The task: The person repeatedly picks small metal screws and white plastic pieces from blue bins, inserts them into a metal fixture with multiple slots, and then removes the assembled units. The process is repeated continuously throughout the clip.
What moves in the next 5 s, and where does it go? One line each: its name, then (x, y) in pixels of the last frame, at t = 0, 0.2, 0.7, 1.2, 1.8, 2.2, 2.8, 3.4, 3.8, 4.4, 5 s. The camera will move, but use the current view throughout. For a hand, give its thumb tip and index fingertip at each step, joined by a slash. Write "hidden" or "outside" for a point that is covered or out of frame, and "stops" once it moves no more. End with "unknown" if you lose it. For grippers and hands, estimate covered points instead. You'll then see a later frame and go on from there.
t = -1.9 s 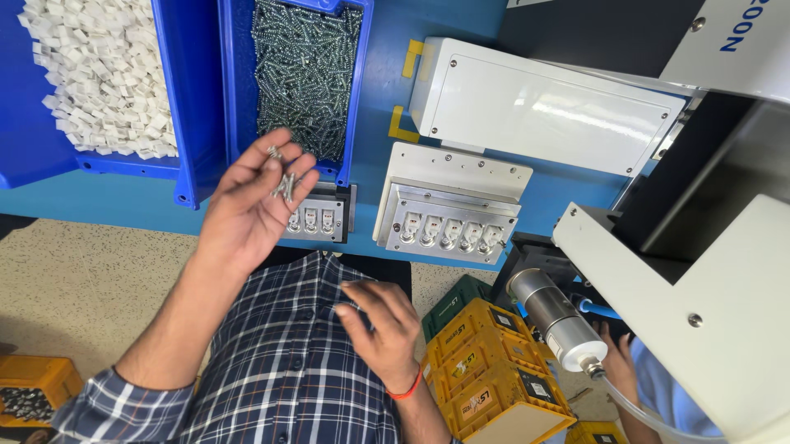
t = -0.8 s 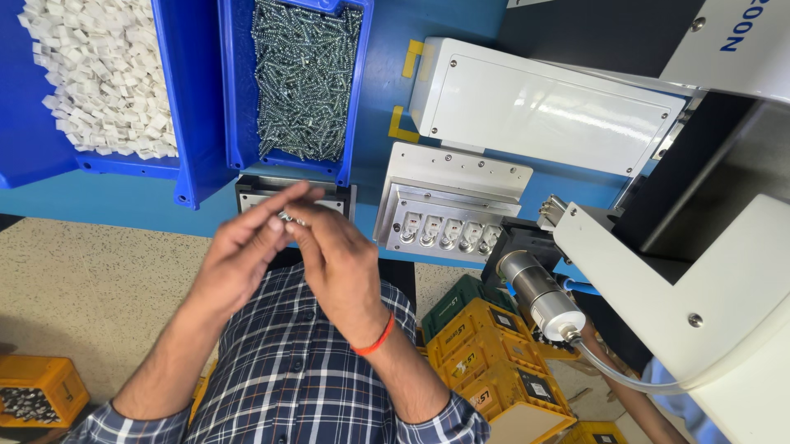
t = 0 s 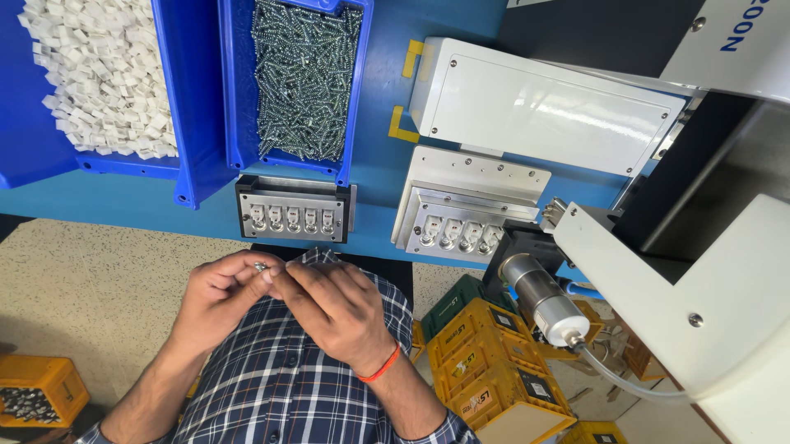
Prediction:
handful of metal screws: (262, 268) (271, 264) (262, 273) (271, 283) (223, 252) (247, 254) (264, 250) (243, 245) (260, 245) (239, 250) hidden
left hand: (268, 278)/(280, 266) (271, 271)/(286, 262) (268, 280)/(276, 267) (271, 291)/(273, 274) (225, 256)/(237, 254) (255, 262)/(267, 257) (263, 247)/(275, 250) (244, 245)/(254, 240) (260, 245)/(273, 242) (238, 255)/(248, 237) (245, 265)/(257, 255)
right hand: (278, 293)/(277, 274) (280, 299)/(279, 281) (285, 289)/(284, 276) (288, 288)/(292, 276) (327, 233)/(332, 226) (315, 238)/(314, 226) (288, 275)/(291, 266) (301, 235)/(301, 220) (278, 267)/(273, 256) (293, 230)/(292, 219) (267, 265)/(253, 255)

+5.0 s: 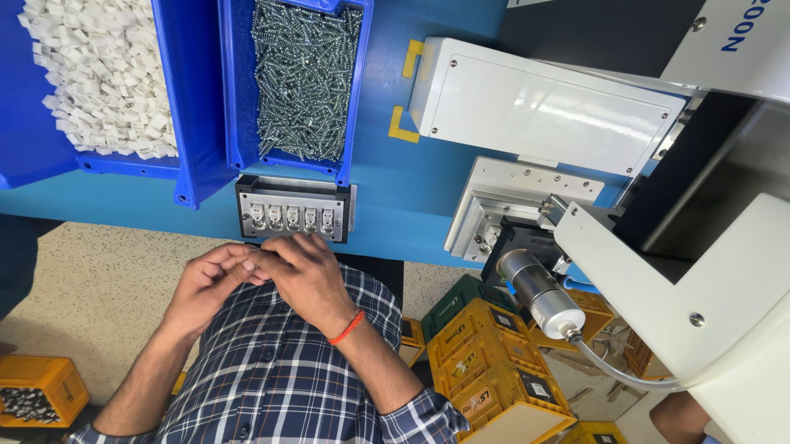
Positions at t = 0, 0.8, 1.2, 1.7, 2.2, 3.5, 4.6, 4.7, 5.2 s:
handful of metal screws: hidden hidden (220, 247) (237, 249) hidden hidden hidden hidden hidden
handful of white plastic pieces: hidden hidden hidden hidden hidden (124, 86) (258, 275) (252, 285) (261, 277)
left hand: (248, 266)/(259, 255) (226, 268)/(233, 273) (220, 251)/(227, 244) (237, 253)/(243, 244) (181, 241)/(179, 233) (92, 77)/(106, 61) (247, 274)/(258, 253) (246, 275)/(262, 254) (254, 262)/(270, 243)
right hand: (269, 266)/(256, 256) (270, 245)/(273, 236) (280, 226)/(275, 215) (245, 258)/(243, 248) (260, 225)/(256, 217) (301, 277)/(307, 262) (251, 298)/(266, 270) (255, 293)/(266, 273) (268, 279)/(268, 265)

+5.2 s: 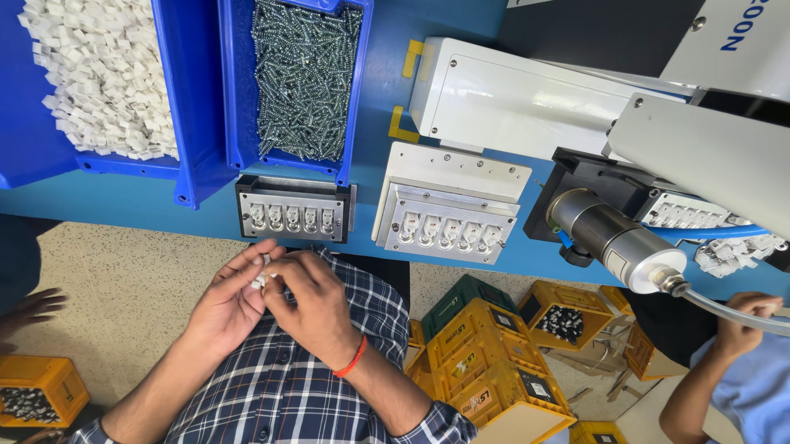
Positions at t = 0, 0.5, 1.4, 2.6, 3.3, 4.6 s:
handful of white plastic pieces: (260, 277) (228, 259) (233, 262) (262, 265) (238, 261) (244, 268)
left hand: (254, 262)/(270, 244) (225, 245)/(234, 231) (233, 250)/(244, 239) (264, 247)/(286, 239) (239, 245)/(254, 235) (245, 252)/(269, 232)
right hand: (268, 279)/(269, 265) (335, 234)/(335, 225) (327, 222)/(328, 215) (291, 250)/(292, 247) (303, 222)/(305, 215) (265, 271)/(251, 258)

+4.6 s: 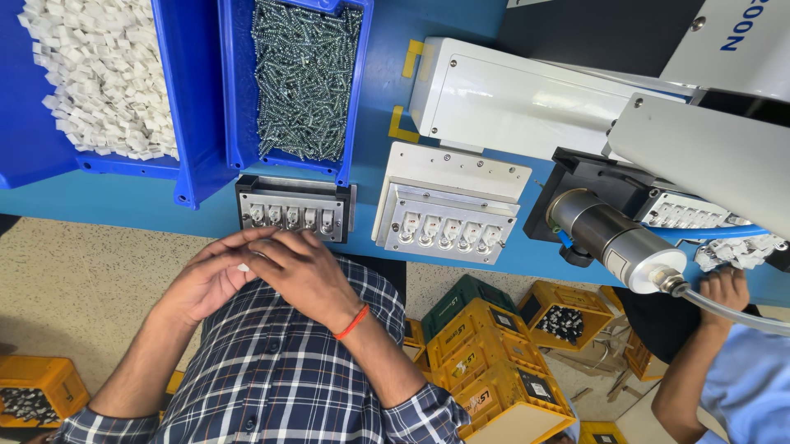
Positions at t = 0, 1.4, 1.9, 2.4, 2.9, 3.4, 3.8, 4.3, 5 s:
handful of white plastic pieces: (243, 268) (221, 253) (219, 254) (237, 261) (221, 254) (218, 245) (221, 245) (187, 236) hidden
left hand: (244, 252)/(268, 231) (217, 241)/(234, 233) (209, 241)/(228, 244) (226, 240)/(244, 248) (219, 240)/(238, 236) (217, 241)/(236, 228) (215, 238)/(234, 224) (182, 228)/(197, 219) (162, 224)/(159, 218)
right hand: (265, 271)/(251, 258) (291, 221)/(290, 218) (292, 214)/(289, 211) (243, 253)/(239, 244) (272, 216)/(270, 209) (274, 213)/(271, 206) (242, 236)/(245, 218) (258, 234)/(260, 225) (255, 216)/(253, 209)

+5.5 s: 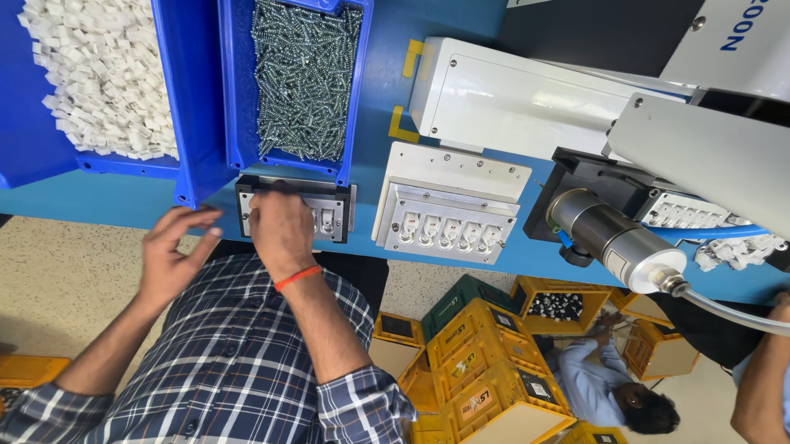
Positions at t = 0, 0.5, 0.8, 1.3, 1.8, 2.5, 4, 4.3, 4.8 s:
five-slot metal fixture plate: (294, 217) (294, 217) (294, 217) (294, 217) (294, 217) (314, 266) hidden hidden hidden
five-slot metal fixture plate: (448, 231) (448, 231) (448, 231) (448, 231) (448, 231) (448, 231) (318, 267) (283, 252) (302, 224)
five-slot metal fixture plate: (689, 213) (689, 213) (689, 213) (689, 213) (689, 213) (689, 213) (512, 271) (449, 237) (451, 235)
bunch of assembled white units: (294, 220) (217, 226) (219, 233) (220, 241) (91, 210) hidden hidden hidden hidden
left hand: (219, 233)/(217, 215) (221, 238)/(218, 218) (290, 231)/(286, 212) (187, 231)/(211, 230) (66, 205)/(86, 202) unknown
right hand: (254, 212)/(251, 208) (293, 239)/(296, 218) (309, 228)/(309, 214) (301, 243)/(302, 225) (162, 249)/(132, 224) (308, 269)/(298, 247) (507, 296)/(526, 245) (443, 264)/(446, 196) (433, 262)/(442, 196)

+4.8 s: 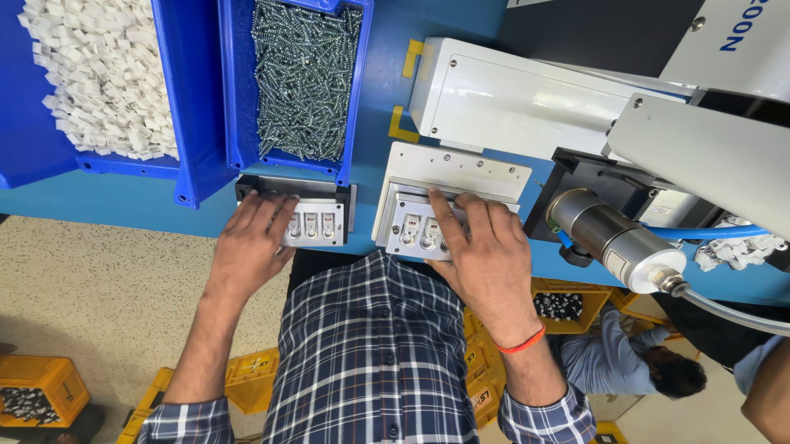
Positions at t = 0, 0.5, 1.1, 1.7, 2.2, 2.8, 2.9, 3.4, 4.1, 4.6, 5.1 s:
handful of metal screws: hidden hidden hidden hidden (303, 114) (278, 250) (278, 271) (270, 282) (265, 287) (266, 285) (266, 277)
left hand: (289, 247)/(291, 199) (283, 226)/(298, 190) (320, 280)/(309, 259) (329, 118)/(329, 95) (298, 113)/(307, 89) (272, 243)/(290, 238) (273, 267)/(290, 258) (262, 287)/(272, 263) (258, 288)/(266, 275) (252, 283)/(260, 275) (258, 277)/(263, 264)
right hand: (426, 259)/(434, 193) (519, 252)/(554, 220) (650, 150)/(674, 137) (483, 288)/(499, 275) (406, 305)/(415, 293) (302, 303)/(308, 286) (287, 300)/(288, 279) (278, 307)/(286, 289) (272, 319)/(272, 304) (276, 304)/(281, 295) (270, 311)/(282, 293)

